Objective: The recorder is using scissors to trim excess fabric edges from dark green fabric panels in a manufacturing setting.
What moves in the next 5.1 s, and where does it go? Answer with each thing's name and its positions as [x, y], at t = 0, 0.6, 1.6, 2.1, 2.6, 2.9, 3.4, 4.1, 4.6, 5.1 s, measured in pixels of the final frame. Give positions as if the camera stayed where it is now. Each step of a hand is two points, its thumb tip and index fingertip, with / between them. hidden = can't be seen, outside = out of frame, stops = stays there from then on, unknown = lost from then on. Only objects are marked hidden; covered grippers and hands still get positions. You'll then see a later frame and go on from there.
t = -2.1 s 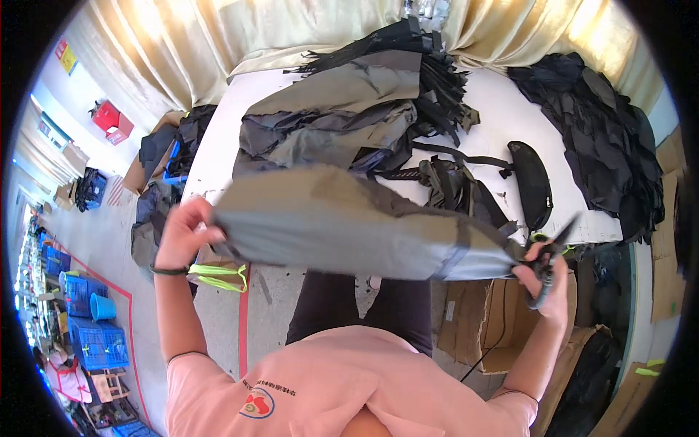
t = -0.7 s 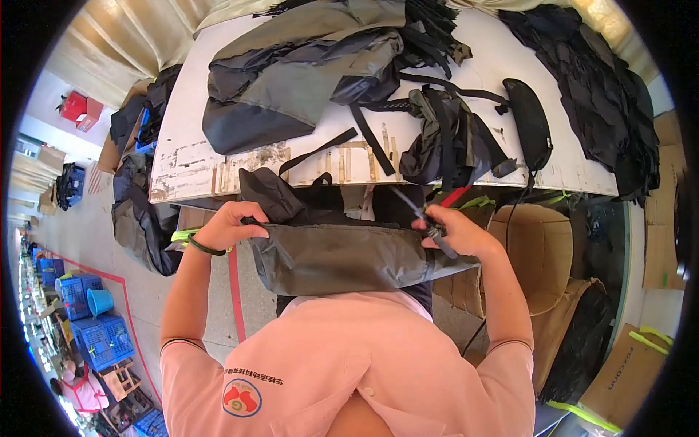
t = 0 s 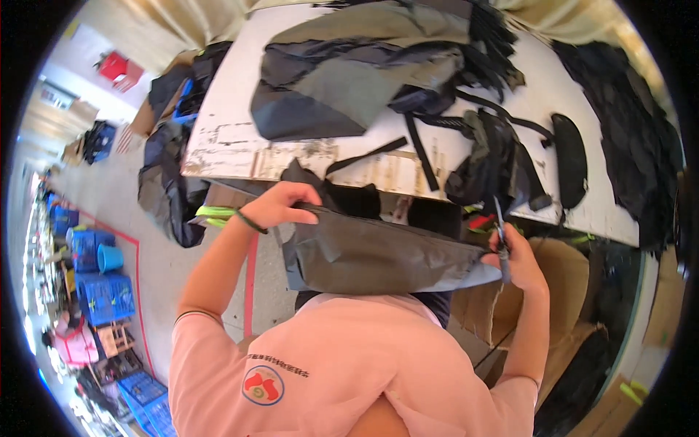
black scissors: [501, 240] [494, 235] [393, 232] [416, 239] [419, 219] [486, 263] [523, 161] [416, 189] [464, 176] [468, 199]
dark green and black fabric panel: [377, 251] [380, 246] [348, 260] [355, 260] [354, 258] [361, 242] [374, 142] [360, 128] [357, 136] [356, 153]
left hand: [313, 223]/[317, 211] [311, 205]/[309, 198] [347, 237]/[344, 229] [368, 239]/[367, 225] [358, 238]/[359, 222] [335, 206]/[334, 191] [402, 171]/[408, 153] [394, 186]/[396, 180] [404, 187]/[411, 181] [412, 195]/[414, 190]
right hand: [484, 263]/[495, 244] [476, 259]/[490, 235] [403, 259]/[422, 232] [413, 267]/[428, 233] [431, 249]/[436, 226] [481, 282]/[485, 252] [501, 170]/[519, 157] [427, 202]/[428, 189] [437, 197]/[449, 190] [451, 216]/[477, 197]

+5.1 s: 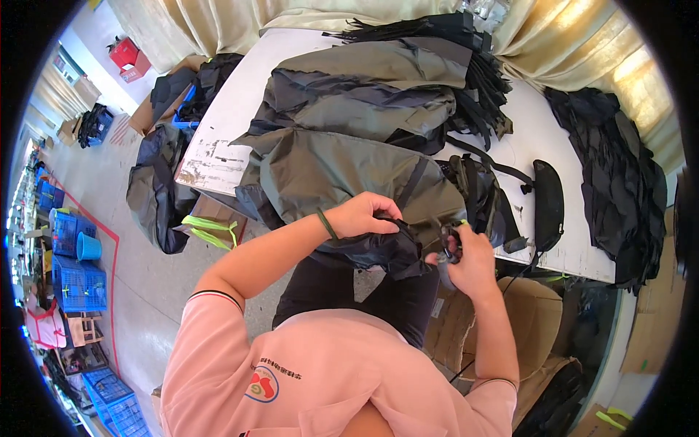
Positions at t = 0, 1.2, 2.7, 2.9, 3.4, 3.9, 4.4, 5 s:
black scissors: [448, 240] [438, 247] [463, 238] [466, 244] [465, 247] [479, 240] [512, 228] [596, 256]
dark green and black fabric panel: [349, 188] [348, 192] [355, 199] [356, 203] [315, 198] [152, 173] [162, 186] [162, 186]
dark green and black fabric panel: [484, 199] [484, 199] [484, 199] [484, 199] [484, 199] [484, 199] [476, 207] [504, 186]
left hand: [397, 233]/[398, 228] [400, 239]/[401, 235] [259, 214]/[276, 202] [249, 213]/[267, 198] [187, 170]/[196, 160] [134, 134]/[129, 134] [355, 162]/[358, 161] [374, 98]/[370, 97]
right hand: [431, 255]/[457, 239] [451, 271]/[460, 253] [449, 242]/[461, 235] [453, 245]/[465, 240] [446, 249]/[455, 241] [462, 244]/[470, 240] [493, 228]/[509, 233] [575, 246]/[584, 251]

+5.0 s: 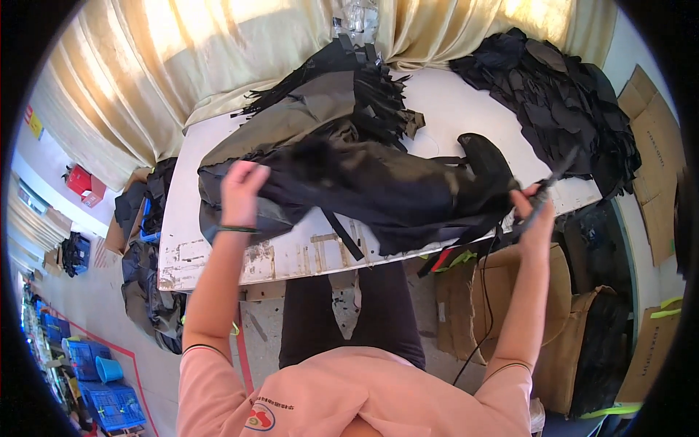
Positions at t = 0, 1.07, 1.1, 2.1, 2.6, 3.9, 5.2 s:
black scissors: [543, 190] [216, 324] [235, 334] [430, 324] [407, 295] [396, 288] [402, 292]
dark green and black fabric panel: [388, 191] [359, 323] [361, 311] [317, 328] [339, 342] [336, 332] [315, 345]
left hand: [266, 171]/[263, 171] [237, 239]/[298, 244] [244, 245]/[304, 250] [235, 305]/[238, 289] [291, 339]/[283, 314] [283, 301]/[282, 292] [295, 318]/[293, 311]
right hand: [515, 195]/[528, 194] [250, 336]/[247, 316] [254, 355]/[252, 339] [435, 338]/[426, 325] [410, 316]/[411, 303] [402, 306]/[403, 292] [401, 311]/[413, 290]

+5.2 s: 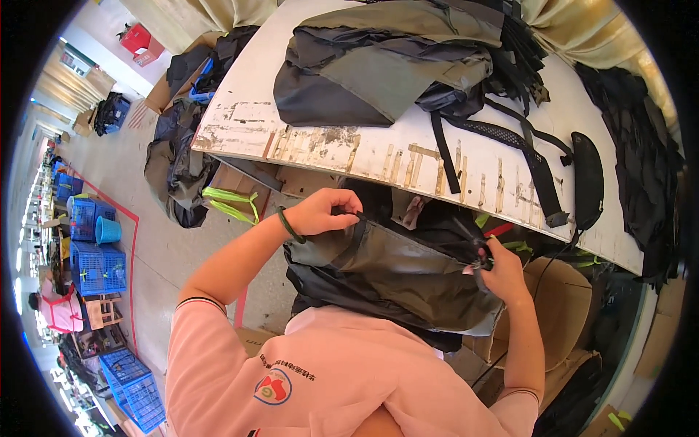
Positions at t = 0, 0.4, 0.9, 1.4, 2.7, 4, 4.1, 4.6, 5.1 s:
black scissors: [477, 251] [419, 241] [410, 236] [417, 242] [445, 298] [491, 300] [493, 296] [492, 293] [461, 264]
dark green and black fabric panel: [388, 273] [385, 277] [387, 281] [388, 282] [390, 239] [398, 253] [396, 255] [391, 260] [381, 260]
left hand: [356, 227]/[356, 218] [360, 243]/[360, 232] [370, 243]/[368, 231] [368, 244]/[366, 233] [406, 291]/[411, 284] [328, 239]/[328, 232] [329, 243]/[325, 241] [321, 275]/[334, 242] [334, 245]/[339, 239]
right hand: [468, 271]/[488, 255] [431, 266]/[444, 240] [433, 260]/[439, 234] [437, 264]/[443, 242] [432, 311]/[446, 296] [487, 309]/[489, 295] [485, 309]/[491, 294] [488, 306]/[492, 295] [451, 285]/[469, 263]

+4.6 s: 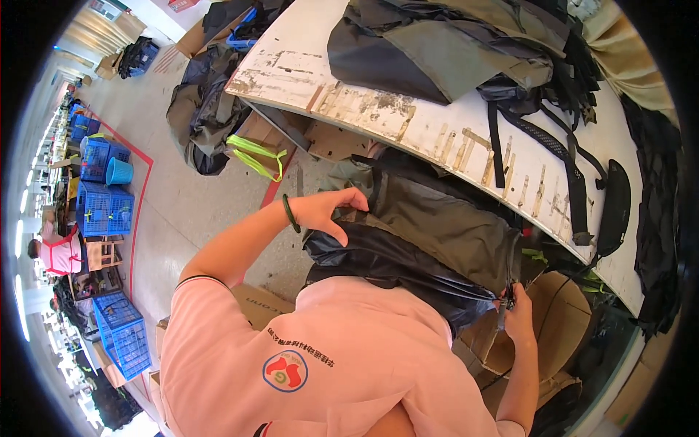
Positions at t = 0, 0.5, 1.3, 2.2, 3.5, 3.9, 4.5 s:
black scissors: [508, 295] [492, 260] [436, 231] [491, 209] [542, 96] [635, 145] [520, 312]
dark green and black fabric panel: [415, 240] [408, 238] [401, 243] [205, 110] stops
dark green and black fabric panel: [464, 16] [464, 16] [464, 16] [464, 16] [466, 48] [513, 30] [445, 251]
left hand: [348, 244]/[366, 212] [370, 215]/[376, 210] [380, 223]/[391, 217] [261, 40]/[257, 33] [355, 32]/[362, 19] outside [364, 281]/[371, 277]
right hand: [501, 307]/[508, 296] [478, 279]/[499, 260] [451, 258]/[464, 235] [486, 233]/[503, 220] [542, 119]/[553, 95] [628, 147]/[639, 131] [520, 329]/[522, 317]

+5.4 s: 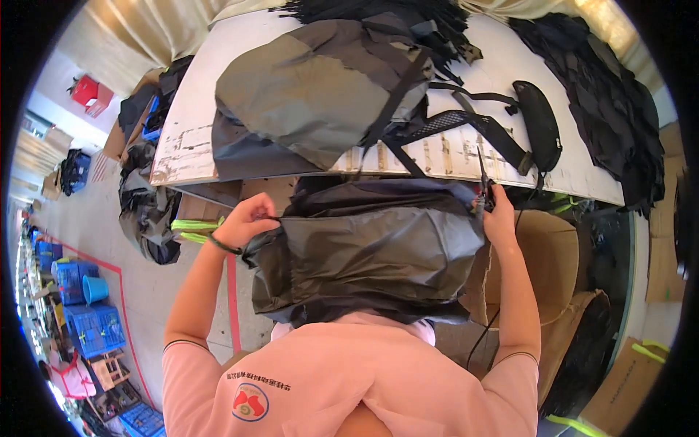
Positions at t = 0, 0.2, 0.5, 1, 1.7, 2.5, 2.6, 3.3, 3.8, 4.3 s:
black scissors: [485, 188] [446, 202] [432, 197] [439, 211] [453, 249] [457, 260] [456, 261] [450, 249] [427, 223] [395, 210]
dark green and black fabric panel: [366, 257] [361, 254] [350, 255] [351, 260] [361, 267] [362, 270] [361, 270] [356, 269] [340, 261] [323, 266]
left hand: [276, 228]/[270, 218] [271, 228]/[266, 219] [266, 224]/[258, 217] [411, 245]/[411, 231] [412, 255]/[410, 247] [411, 259]/[409, 252] [411, 260]/[409, 251] [413, 258]/[411, 249] [288, 220]/[286, 211] [288, 232]/[281, 221]
right hand: [479, 206]/[489, 197] [445, 218]/[445, 197] [420, 215]/[427, 200] [424, 247]/[433, 231] [471, 273]/[477, 250] [475, 282]/[480, 261] [473, 282]/[479, 262] [457, 264]/[457, 245] [429, 242]/[427, 219] [409, 228]/[411, 205]

